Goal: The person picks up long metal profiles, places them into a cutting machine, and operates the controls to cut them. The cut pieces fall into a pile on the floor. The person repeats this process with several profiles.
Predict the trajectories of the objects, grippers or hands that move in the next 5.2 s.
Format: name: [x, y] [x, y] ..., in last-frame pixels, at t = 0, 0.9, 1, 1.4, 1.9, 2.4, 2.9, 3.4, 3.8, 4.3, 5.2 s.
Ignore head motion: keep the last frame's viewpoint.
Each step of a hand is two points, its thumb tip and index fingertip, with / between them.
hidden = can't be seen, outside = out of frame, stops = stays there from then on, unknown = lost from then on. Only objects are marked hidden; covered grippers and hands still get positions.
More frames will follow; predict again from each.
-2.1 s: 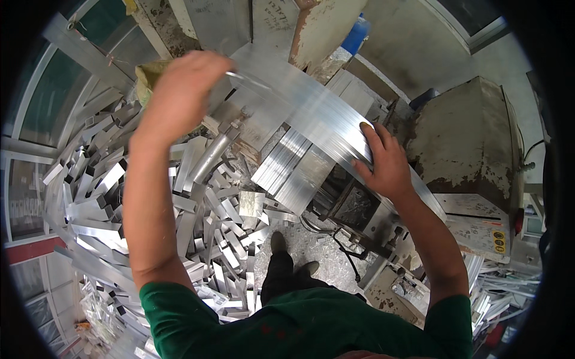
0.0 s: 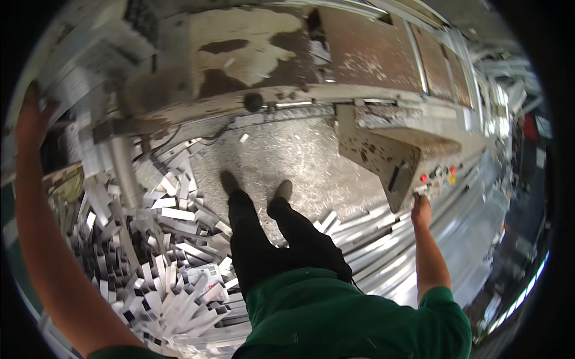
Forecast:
right hand: [418, 197]/[418, 200] [418, 197]/[408, 197] [416, 203]/[408, 201] [432, 196]/[437, 192] [430, 190]/[436, 179] [422, 180]/[430, 169] [425, 170]/[431, 159] stops

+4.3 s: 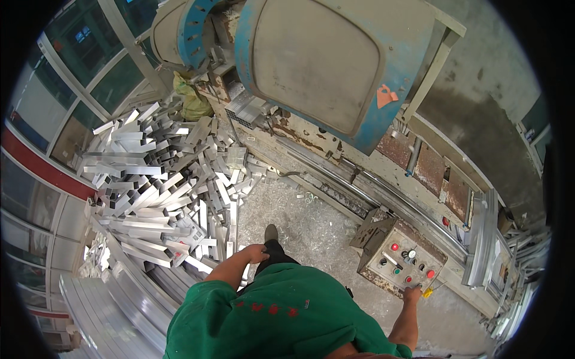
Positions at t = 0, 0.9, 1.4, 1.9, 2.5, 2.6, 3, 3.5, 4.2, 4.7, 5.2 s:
left hand: [269, 258]/[265, 250] [269, 259]/[264, 252] [268, 260]/[264, 252] [267, 259]/[263, 251] [262, 254]/[257, 247] [259, 252]/[254, 245] [244, 242]/[240, 238] [229, 230]/[227, 230] [216, 235]/[215, 237] [246, 249]/[245, 252] [253, 263]/[251, 265]
right hand: [409, 289]/[419, 284] [409, 290]/[419, 284] [408, 289]/[418, 283] [397, 288]/[402, 288] [352, 283]/[352, 283] [348, 285]/[349, 285] [335, 266]/[335, 267] [314, 222]/[318, 223] [346, 119]/[352, 110] [319, 92]/[323, 82] [321, 101]/[328, 91]

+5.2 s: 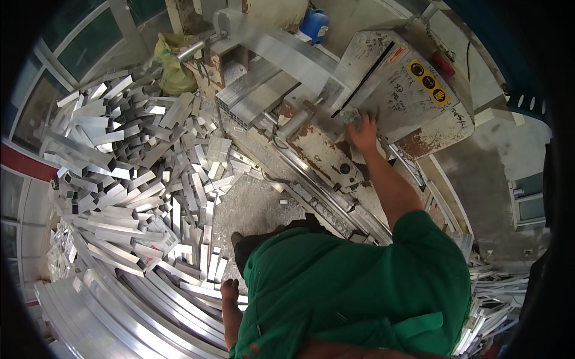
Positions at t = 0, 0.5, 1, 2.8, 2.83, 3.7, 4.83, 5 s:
bundle of shiny aluminium profiles: [283, 54] [283, 54] [283, 54] [283, 54] [283, 54] [279, 46] [310, 60] [307, 68]
handful of small aluminium offcuts: [351, 117] [362, 124] [357, 142] [214, 125] [210, 121] [173, 29] hidden hidden
left hand: [235, 282]/[232, 282] [231, 266]/[229, 264] [231, 269]/[230, 272] [208, 123]/[221, 114] [205, 121]/[218, 112] [152, 27]/[157, 33] [225, 20]/[232, 13] unknown
right hand: [349, 125]/[359, 114] [358, 127]/[362, 119] [354, 142]/[366, 129] [207, 131]/[208, 113] [203, 125]/[205, 108] [267, 43]/[270, 25] [259, 36]/[264, 25] [258, 53]/[265, 42]

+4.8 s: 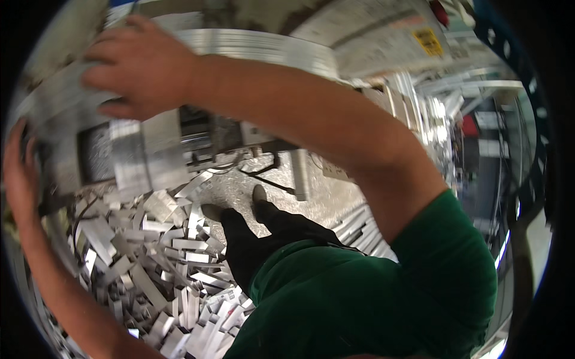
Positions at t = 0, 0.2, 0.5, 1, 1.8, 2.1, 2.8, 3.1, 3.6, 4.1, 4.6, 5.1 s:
bundle of shiny aluminium profiles: [193, 45] [196, 59] [196, 59] [196, 59] [196, 59] [167, 71] [174, 77] [166, 77] [166, 77] [166, 77] [141, 72] [163, 57]
thin metal strip: hidden hidden hidden hidden [60, 234] [53, 218] [41, 188] [38, 175] hidden hidden hidden hidden
right hand: [109, 109]/[95, 80] [180, 167]/[165, 132] [348, 221]/[345, 216] [390, 205]/[389, 207] [384, 172]/[384, 166] [315, 101]/[314, 72] [305, 107]/[311, 95] [394, 94]/[406, 93] [428, 15]/[430, 3] [428, 18]/[430, 5] [273, 75]/[259, 16] [354, 97]/[339, 16]

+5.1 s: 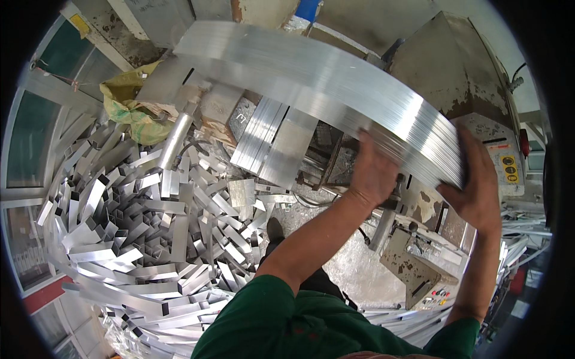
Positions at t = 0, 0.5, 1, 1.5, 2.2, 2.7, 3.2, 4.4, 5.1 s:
bundle of shiny aluminium profiles: [337, 85] [399, 144] [336, 139] [316, 111] [317, 104] [318, 116] [318, 116] hidden hidden
left hand: [357, 130]/[386, 117] [374, 161]/[392, 160] [318, 132]/[322, 118] [299, 110]/[300, 101] [285, 149]/[275, 133] [241, 214]/[235, 199] [270, 252]/[268, 239] [423, 314]/[428, 307] [445, 318]/[449, 312]
right hand: [450, 185]/[462, 125] [415, 242]/[428, 189] [351, 168]/[345, 155] [322, 134]/[324, 126] [310, 140]/[314, 143] [274, 264]/[274, 247] [342, 285]/[341, 282] [383, 341]/[378, 340] [399, 339]/[395, 339]

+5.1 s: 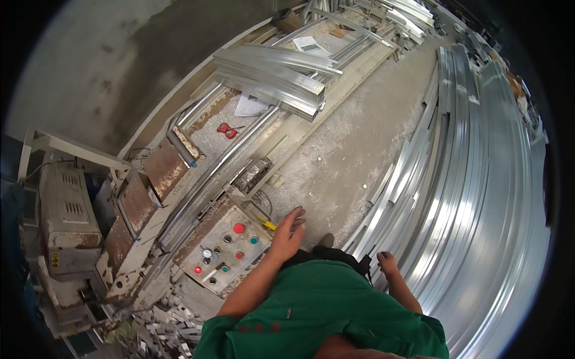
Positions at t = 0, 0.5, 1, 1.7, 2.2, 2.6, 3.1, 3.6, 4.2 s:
bundle of grey aluminium tubes: [270, 81] [270, 81] [270, 81] [263, 86] [254, 82] [242, 94] [237, 110] [246, 116] [250, 112]
left hand: [303, 227]/[300, 209] [319, 160]/[312, 151] [294, 106]/[302, 108] [281, 111]/[285, 117] [265, 111]/[279, 107] [259, 129]/[264, 133] [251, 132]/[254, 141] [248, 131]/[258, 130] [255, 124]/[264, 129]
right hand: [377, 252]/[379, 252] [362, 158]/[363, 157] [317, 87]/[322, 88] [298, 99]/[300, 105] [277, 98]/[277, 96] [271, 103]/[266, 111] [271, 118]/[269, 133] [262, 109]/[270, 115] [270, 110]/[269, 118]

